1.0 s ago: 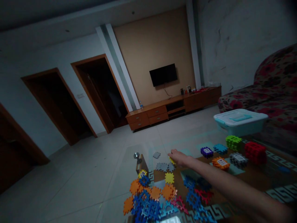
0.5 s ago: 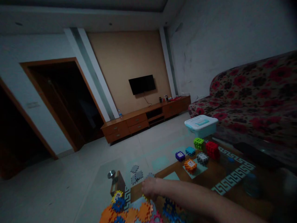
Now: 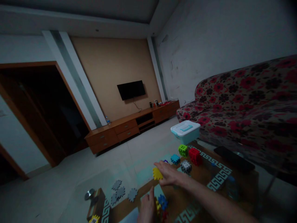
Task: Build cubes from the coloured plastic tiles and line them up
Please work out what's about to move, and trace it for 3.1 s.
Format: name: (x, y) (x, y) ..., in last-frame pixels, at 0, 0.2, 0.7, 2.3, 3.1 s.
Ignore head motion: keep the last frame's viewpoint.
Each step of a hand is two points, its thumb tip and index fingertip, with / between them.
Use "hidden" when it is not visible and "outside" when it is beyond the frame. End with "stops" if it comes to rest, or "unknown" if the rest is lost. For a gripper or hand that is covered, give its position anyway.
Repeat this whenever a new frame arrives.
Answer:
yellow plastic tiles, small stack: (157, 174) (185, 164) (224, 166) (214, 169) (214, 169)
bunch of yellow plastic tiles: (158, 207) (181, 197) hidden (213, 175) (213, 175)
blue plastic tile: (163, 202) (163, 202) (163, 202) (163, 202) (168, 206)
left hand: (156, 219)/(153, 191) (175, 200)/(176, 178) (210, 170)/(208, 157) outside outside
right hand: (162, 185)/(155, 168) (189, 172)/(180, 156) (234, 172)/(216, 156) (189, 206)/(175, 200) (172, 210)/(167, 204)

